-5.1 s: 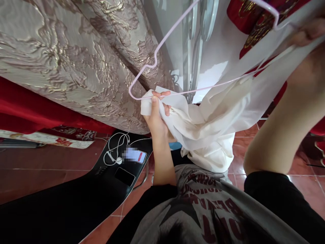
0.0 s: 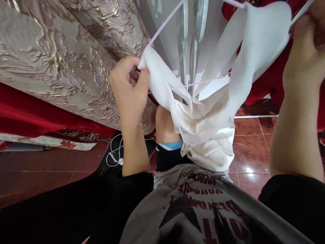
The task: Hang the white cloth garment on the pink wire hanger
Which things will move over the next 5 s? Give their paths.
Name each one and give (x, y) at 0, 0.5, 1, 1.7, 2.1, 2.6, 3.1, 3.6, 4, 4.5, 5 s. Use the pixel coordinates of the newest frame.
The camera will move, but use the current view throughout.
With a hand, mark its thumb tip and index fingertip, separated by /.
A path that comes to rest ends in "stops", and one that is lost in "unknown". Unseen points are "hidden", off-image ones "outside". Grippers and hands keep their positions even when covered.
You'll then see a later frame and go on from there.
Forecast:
white cloth garment: (208, 122) (208, 119) (203, 119) (204, 108) (200, 108) (196, 115) (208, 112) (209, 115) (208, 119) (209, 118) (208, 124)
pink wire hanger: (208, 80) (208, 81) (207, 80) (203, 92) (204, 90) (206, 92) (191, 93) (201, 88) (202, 90) (200, 91) (207, 88)
left hand: (145, 73)/(148, 76) (148, 73)/(149, 77) (154, 71)/(152, 70) (169, 107)/(151, 91) (175, 98)/(172, 90) (111, 85)/(110, 79) (144, 100)/(151, 95) (152, 99)/(160, 102) (150, 97)/(161, 104) stops

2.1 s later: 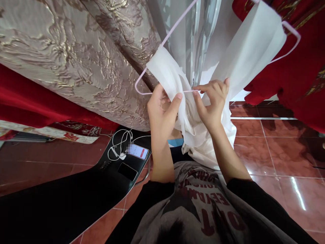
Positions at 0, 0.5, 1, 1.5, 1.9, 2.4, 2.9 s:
white cloth garment: (206, 105) (201, 111) (214, 109) (214, 112) (213, 115) (215, 114) (212, 121)
pink wire hanger: (211, 87) (212, 89) (197, 90) (207, 85) (209, 86) (207, 87) (215, 85)
left hand: (182, 93)/(179, 86) (119, 77)/(118, 70) (149, 94)/(157, 89) (158, 94)/(165, 97) (156, 92)/(167, 99) stops
right hand: (194, 92)/(193, 91) (196, 93)/(195, 93) (193, 101)/(188, 88) (240, 93)/(245, 79) (256, 72)/(253, 97) outside/(292, 39) outside/(306, 57)

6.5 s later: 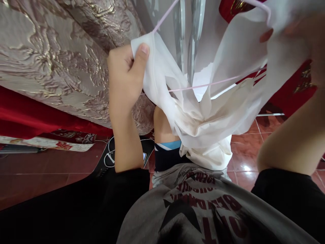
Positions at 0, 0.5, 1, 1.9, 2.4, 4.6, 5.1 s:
white cloth garment: (206, 122) (210, 118) (204, 118) (205, 106) (196, 118) (209, 120) (193, 124)
pink wire hanger: (208, 84) (215, 84) (208, 78) (203, 90) (205, 89) (208, 85) (206, 85)
left hand: (159, 49)/(136, 72) (153, 41)/(138, 73) (154, 41)/(138, 74) (169, 90)/(156, 80) (125, 102)/(126, 92) (144, 95)/(163, 97) (154, 94)/(167, 98)

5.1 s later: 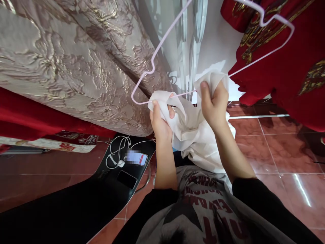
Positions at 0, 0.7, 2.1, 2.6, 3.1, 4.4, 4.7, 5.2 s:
white cloth garment: (196, 125) (193, 119) (209, 118) (214, 115) (209, 112) (205, 108) (200, 116) (204, 116)
pink wire hanger: (208, 86) (212, 88) (210, 82) (209, 83) (209, 80) (205, 87) (208, 87) (196, 89)
left hand: (155, 96)/(168, 100) (161, 64)/(163, 80) (147, 62)/(135, 84) (150, 63)/(138, 85) (151, 73)/(147, 85) (158, 80)/(157, 79) (116, 97)/(111, 89) (150, 94)/(159, 98)
right hand: (204, 84)/(202, 87) (208, 88)/(208, 95) unknown

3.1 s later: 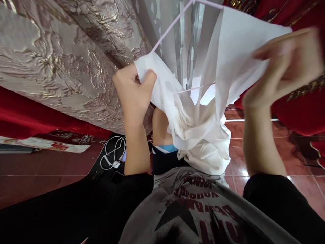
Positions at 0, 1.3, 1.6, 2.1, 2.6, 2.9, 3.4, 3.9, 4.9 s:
white cloth garment: (203, 115) (200, 112) (195, 118) (199, 119) (198, 119) (201, 119) (200, 118) (206, 117) (202, 126)
pink wire hanger: (203, 85) (200, 91) (203, 92) (191, 93) (197, 92) (199, 93) (198, 92) (199, 92) (206, 89)
left hand: (149, 76)/(144, 87) (154, 84)/(154, 83) (113, 99)/(109, 91) (147, 96)/(156, 101) (147, 97)/(157, 103) (147, 97)/(156, 103) (148, 96)/(158, 102) (147, 95)/(156, 101) (153, 95)/(161, 103)
right hand: (251, 58)/(229, 61) (182, 96)/(182, 98) (183, 96)/(183, 98) (196, 101)/(191, 93) (205, 94)/(219, 77) (229, 90)/(225, 97) (216, 87)/(217, 87) (293, 10)/(281, 27) (280, 78)/(245, 78)

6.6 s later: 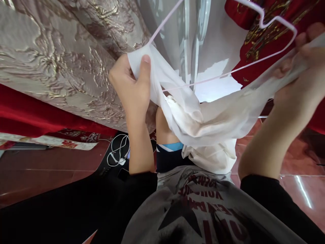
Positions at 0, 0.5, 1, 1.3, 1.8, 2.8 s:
white cloth garment: (206, 125) (210, 122) (204, 122) (205, 121) (208, 117) (215, 117)
pink wire hanger: (208, 79) (210, 83) (204, 80) (203, 81) (203, 91) (190, 97)
left hand: (143, 55)/(145, 68) (141, 56)/(144, 70) (145, 60)/(150, 67) (152, 68)/(147, 66) (181, 93)/(157, 81) (157, 94)/(165, 98)

